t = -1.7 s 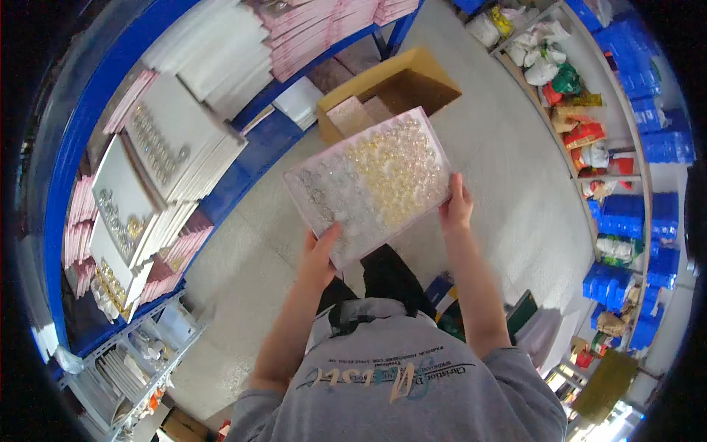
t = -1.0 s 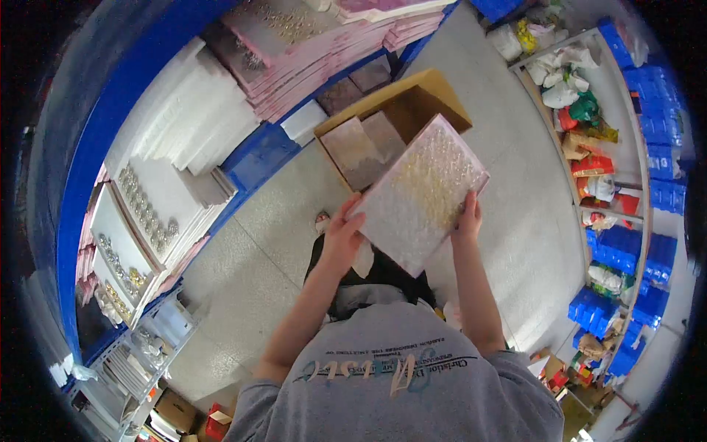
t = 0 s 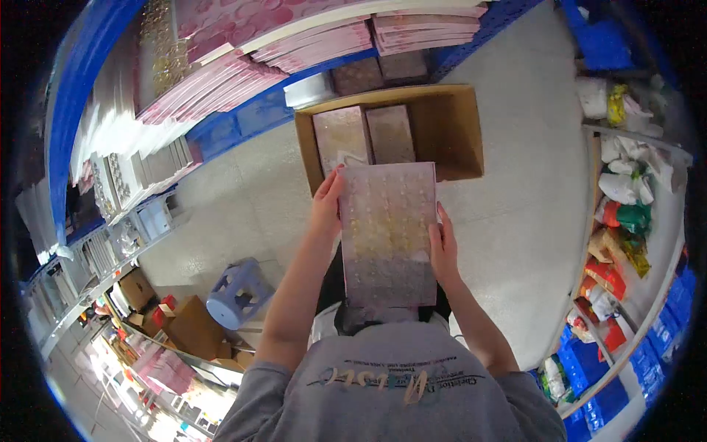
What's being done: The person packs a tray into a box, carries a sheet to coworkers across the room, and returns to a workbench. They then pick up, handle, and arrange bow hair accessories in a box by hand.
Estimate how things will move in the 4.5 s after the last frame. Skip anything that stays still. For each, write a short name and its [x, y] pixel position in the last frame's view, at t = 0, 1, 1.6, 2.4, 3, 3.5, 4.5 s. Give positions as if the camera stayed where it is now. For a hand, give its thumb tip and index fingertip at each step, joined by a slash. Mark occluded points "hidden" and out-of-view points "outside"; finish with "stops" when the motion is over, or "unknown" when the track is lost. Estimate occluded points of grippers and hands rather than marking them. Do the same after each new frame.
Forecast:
plastic-wrapped pink tray of gold and silver accessories: [389, 233] [345, 134] [341, 137] [342, 138] [341, 145] [341, 145] hidden
left hand: [340, 177]/[344, 167] [351, 163]/[333, 139] [351, 164]/[331, 137] [340, 178]/[334, 152] [343, 225]/[341, 209] [316, 304]/[312, 299] [228, 369]/[232, 367]
right hand: [433, 225]/[437, 207] [362, 136]/[365, 126] [356, 114]/[361, 112] [362, 155]/[370, 148] [420, 246]/[423, 249] [450, 227]/[452, 224] [218, 271]/[220, 267]

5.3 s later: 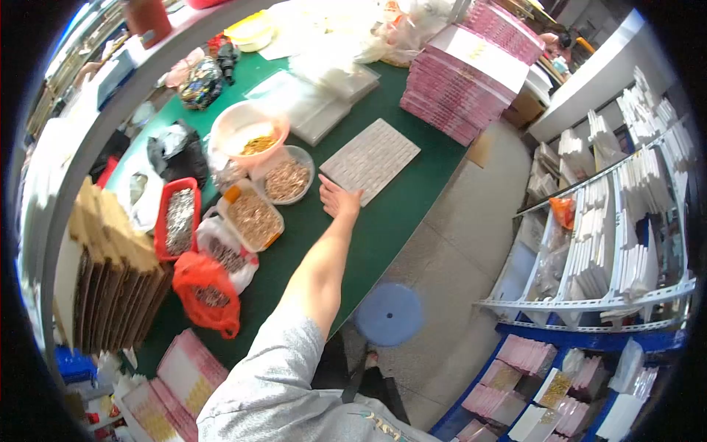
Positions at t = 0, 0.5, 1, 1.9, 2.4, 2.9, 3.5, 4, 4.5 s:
white sheet of small accessories: [370, 161] [381, 167] outside hidden hidden hidden hidden hidden [42, 181]
left hand: [359, 192]/[317, 176] [369, 199]/[355, 190] [359, 426]/[353, 416] outside outside [110, 438]/[111, 433] [57, 347]/[58, 345] [48, 264]/[49, 264] [58, 206]/[62, 208]
right hand: [414, 421]/[413, 421] [439, 407]/[439, 405] [436, 373]/[424, 367] outside outside [105, 423]/[108, 424] [56, 336]/[59, 337] [48, 273]/[51, 274] [62, 206]/[64, 208]

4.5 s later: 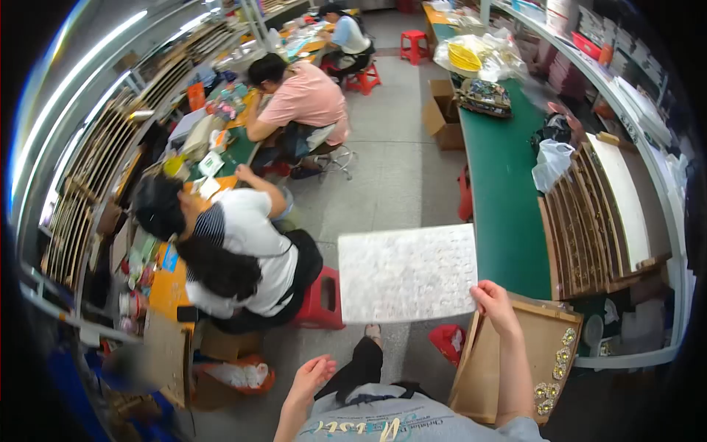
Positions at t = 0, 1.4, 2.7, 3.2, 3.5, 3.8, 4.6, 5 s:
white sheet of small accessories: [409, 274] [339, 36] hidden hidden hidden hidden hidden hidden
left hand: [323, 362]/[329, 358] [351, 59]/[350, 60] [404, 85]/[402, 89] [363, 107]/[360, 113] [366, 152]/[363, 159] [372, 221]/[370, 233] outside unknown
right hand: [474, 289]/[471, 292] [355, 39]/[354, 41] [333, 80]/[336, 81] [340, 116]/[343, 114] [324, 165]/[330, 159] [349, 267]/[345, 267] outside unknown

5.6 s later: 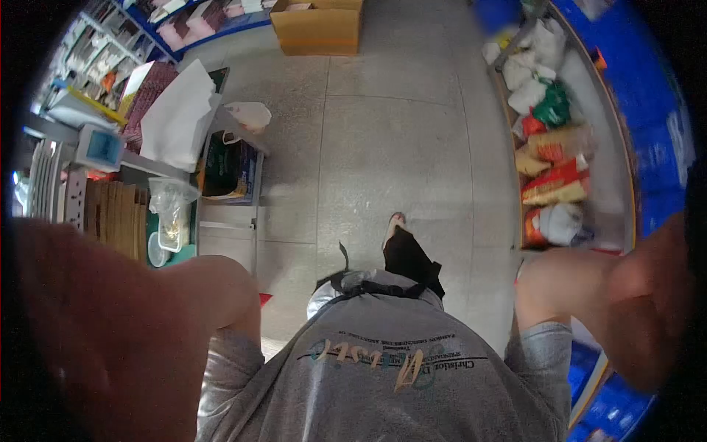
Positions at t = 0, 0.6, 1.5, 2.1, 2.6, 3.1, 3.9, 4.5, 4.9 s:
pink tray with rows of silver and gold bows: hidden hidden [125, 124] [125, 124] [125, 124] [125, 124] [125, 124] [122, 121] [102, 127]

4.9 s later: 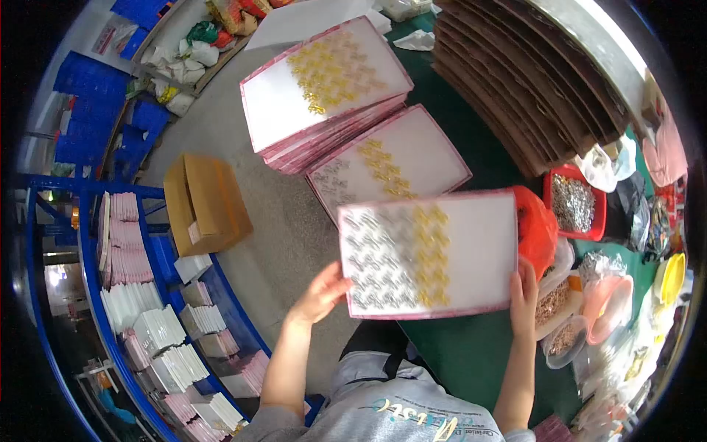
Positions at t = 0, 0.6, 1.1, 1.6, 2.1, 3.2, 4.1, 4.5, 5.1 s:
pink tray with rows of silver and gold bows: [430, 254] [473, 368] [434, 239] [455, 321] [476, 368] [473, 348] stops
left hand: [350, 281]/[356, 262] [444, 360]/[451, 343] [342, 267]/[344, 245] [392, 312]/[397, 290] [455, 357]/[460, 345] [497, 317]/[502, 312] [492, 314]/[494, 310] [493, 315]/[495, 311] [504, 313]/[508, 309]
right hand: [514, 274]/[514, 257] [492, 404]/[490, 401] [513, 255]/[508, 249] [504, 356]/[504, 353] [495, 402]/[509, 398] [525, 373]/[537, 368] [540, 310]/[548, 296] [543, 312]/[548, 301] [549, 309]/[555, 303]

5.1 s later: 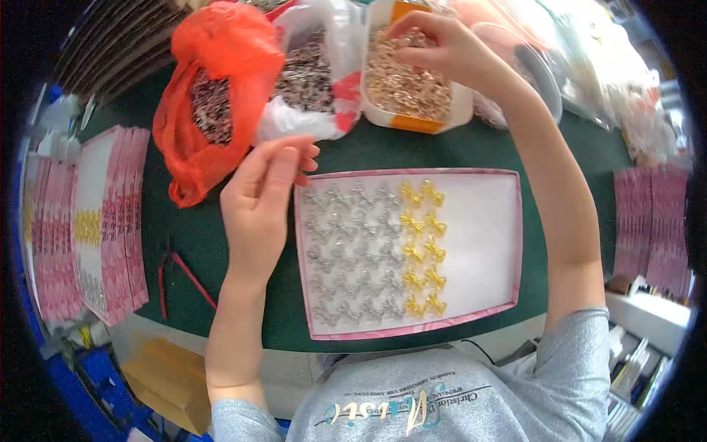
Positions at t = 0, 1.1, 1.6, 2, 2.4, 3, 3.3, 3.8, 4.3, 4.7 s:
handful of rose-gold bows: [407, 53] [436, 217] [430, 234] [462, 303] [476, 304] [462, 295] [461, 293] [454, 288] [453, 280] [456, 294]
rose-gold bow: hidden hidden [486, 170] [468, 196] [474, 198] [464, 191] [452, 188] stops
rose-gold bow: hidden hidden hidden hidden hidden hidden hidden [478, 289] [489, 272] [480, 227]
left hand: [288, 152]/[306, 140] [419, 168]/[461, 182] [430, 193]/[464, 206] [480, 267]/[494, 282] [490, 290]/[498, 293] [471, 283]/[482, 273] [473, 286]/[486, 274] [474, 293]/[487, 277] [474, 281]/[476, 265] [469, 295]/[481, 298]
right hand: [399, 55]/[394, 39] [480, 211]/[475, 187] [499, 173]/[489, 166] [479, 209]/[483, 193] [485, 216]/[489, 199] [477, 208]/[479, 192] [467, 207]/[465, 190] [469, 214]/[467, 194] [499, 272]/[495, 254] [485, 238]/[489, 222]

